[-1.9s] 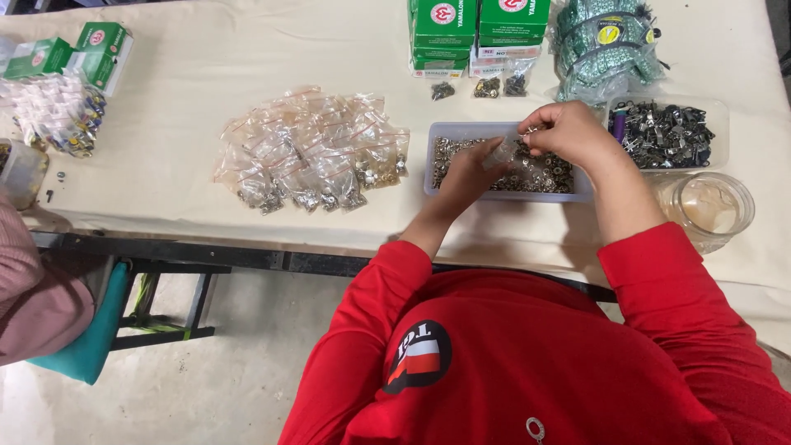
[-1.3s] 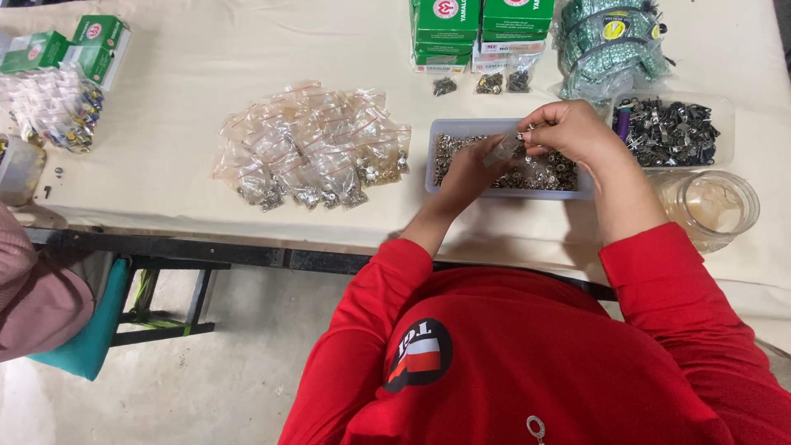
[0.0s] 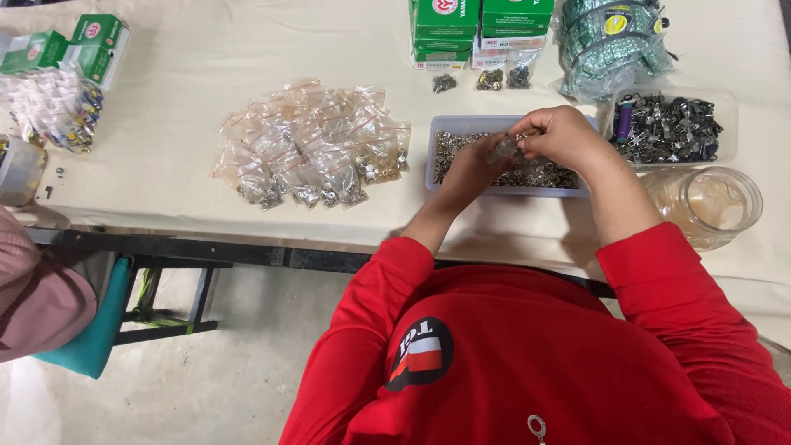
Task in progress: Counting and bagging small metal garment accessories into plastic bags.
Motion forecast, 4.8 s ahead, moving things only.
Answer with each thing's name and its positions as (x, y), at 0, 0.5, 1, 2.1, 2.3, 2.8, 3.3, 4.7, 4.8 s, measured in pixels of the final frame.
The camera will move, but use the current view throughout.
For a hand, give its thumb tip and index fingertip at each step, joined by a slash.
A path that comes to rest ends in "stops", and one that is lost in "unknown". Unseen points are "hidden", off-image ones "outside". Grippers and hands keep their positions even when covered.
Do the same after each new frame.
small clear zip bag: (503, 151) (506, 150) (503, 149) (494, 136) (473, 118) (493, 142) (504, 149) stops
left hand: (518, 159)/(514, 135) (516, 161)/(512, 137) (518, 157)/(512, 133) (499, 142)/(491, 121) (485, 120)/(476, 97) (498, 156)/(503, 132) (510, 159)/(506, 132) stops
right hand: (523, 146)/(514, 135) (524, 146)/(512, 138) (522, 143)/(511, 135) (531, 123)/(518, 118) (496, 172)/(480, 149) (512, 171)/(501, 166) (533, 140)/(528, 129) (521, 136)/(519, 123) (520, 134)/(519, 121)

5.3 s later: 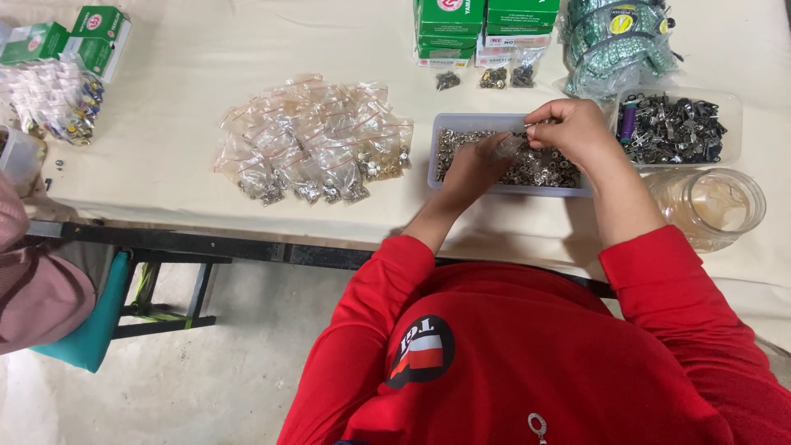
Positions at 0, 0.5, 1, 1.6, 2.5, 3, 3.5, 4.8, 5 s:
right hand: (530, 131)/(528, 117) (526, 139)/(521, 125) (534, 137)/(524, 120) (515, 136)/(499, 134) (535, 184)/(543, 178) (542, 147)/(535, 138) (527, 140)/(520, 133) (516, 141)/(509, 135) (549, 133)/(542, 133)

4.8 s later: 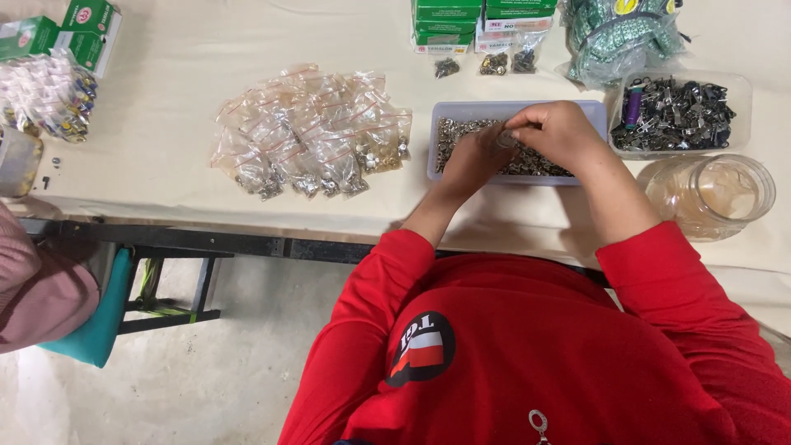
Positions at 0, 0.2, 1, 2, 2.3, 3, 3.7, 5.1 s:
small clear zip bag: (504, 140) (496, 132) (516, 132) (372, 165) (347, 172) (349, 174) (359, 168) (359, 168)
small clear zip bag: hidden hidden hidden hidden hidden hidden (741, 156) (521, 197)
left hand: (515, 147)/(511, 120) (505, 136)/(502, 112) (521, 145)/(527, 115) (385, 167)/(393, 159) (354, 178)/(339, 144) (367, 163)/(318, 135) (448, 168)/(436, 124) (530, 189)/(513, 185)
right hand: (517, 130)/(510, 124) (551, 121)/(544, 121) (523, 128)/(526, 120) (588, 163)/(587, 144) (735, 170)/(728, 169) (695, 189)/(686, 190) (765, 161)/(763, 136) (534, 198)/(531, 182)

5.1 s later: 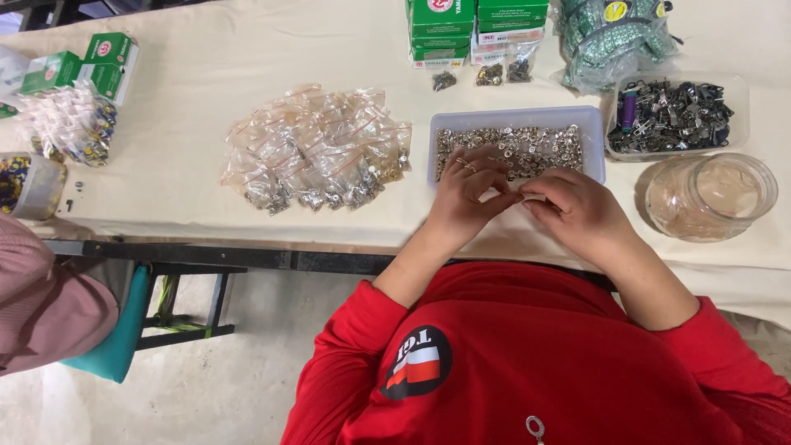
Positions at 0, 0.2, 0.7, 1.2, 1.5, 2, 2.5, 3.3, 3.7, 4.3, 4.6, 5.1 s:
small clear zip bag: (515, 201) (519, 212) (500, 237) (489, 230) (459, 215) (446, 180) (461, 149) (478, 153) (472, 145) (483, 147) (489, 149) (491, 147)
left hand: (523, 194)/(507, 190) (521, 215)/(519, 179) (510, 221)/(524, 222) (502, 235)/(516, 214) (466, 223)/(486, 195) (453, 177)/(458, 140) (474, 142)/(466, 114) (502, 168)/(497, 132) (490, 151)/(479, 119) (496, 158)/(486, 127) (501, 160)/(494, 129) (504, 160)/(496, 128)
right hand: (528, 202)/(524, 186) (528, 212)/(529, 205) (516, 225)/(504, 216) (510, 230)/(493, 231) (472, 152)/(465, 151) (453, 169)/(461, 159) (507, 152)/(508, 151) (495, 156)/(491, 150) (528, 149)/(526, 123) (538, 149)/(530, 141) (533, 139)/(524, 128) (517, 135)/(508, 126)

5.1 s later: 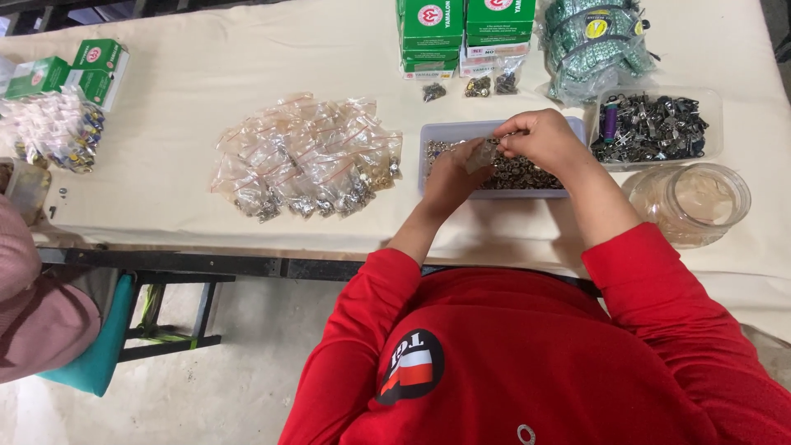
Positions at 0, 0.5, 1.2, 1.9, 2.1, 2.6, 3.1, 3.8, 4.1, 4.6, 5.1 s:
right hand: (505, 144)/(497, 135) (498, 141)/(487, 137) (528, 161)/(514, 154) (500, 143)/(488, 140) (508, 147)/(497, 141) (509, 144)/(497, 137) (504, 144)/(493, 132) (499, 139)/(488, 134) (522, 177)/(522, 163) (518, 152)/(512, 146) (499, 145)/(493, 143)

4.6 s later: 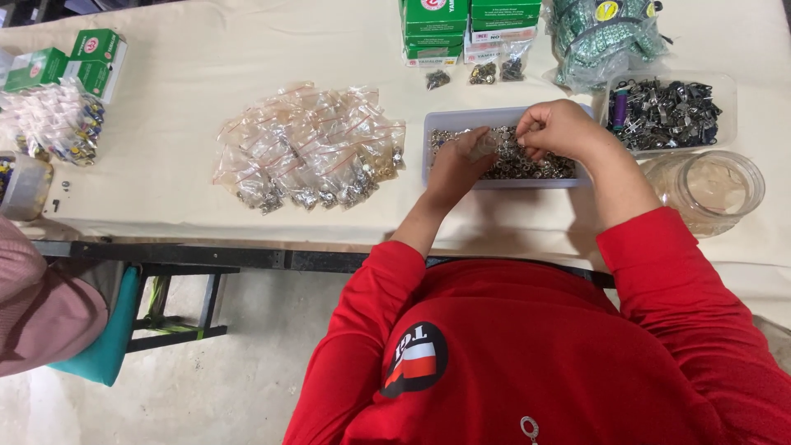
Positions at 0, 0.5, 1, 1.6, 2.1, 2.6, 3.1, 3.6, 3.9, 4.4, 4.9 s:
right hand: (524, 141)/(517, 136) (504, 135)/(498, 133) (512, 144)/(504, 146) (528, 138)/(519, 133) (501, 133)/(491, 129) (499, 134)/(491, 127) (505, 127)/(497, 123) (519, 166)/(528, 147) (521, 170)/(519, 160) (534, 135)/(528, 125) (525, 145)/(528, 135)

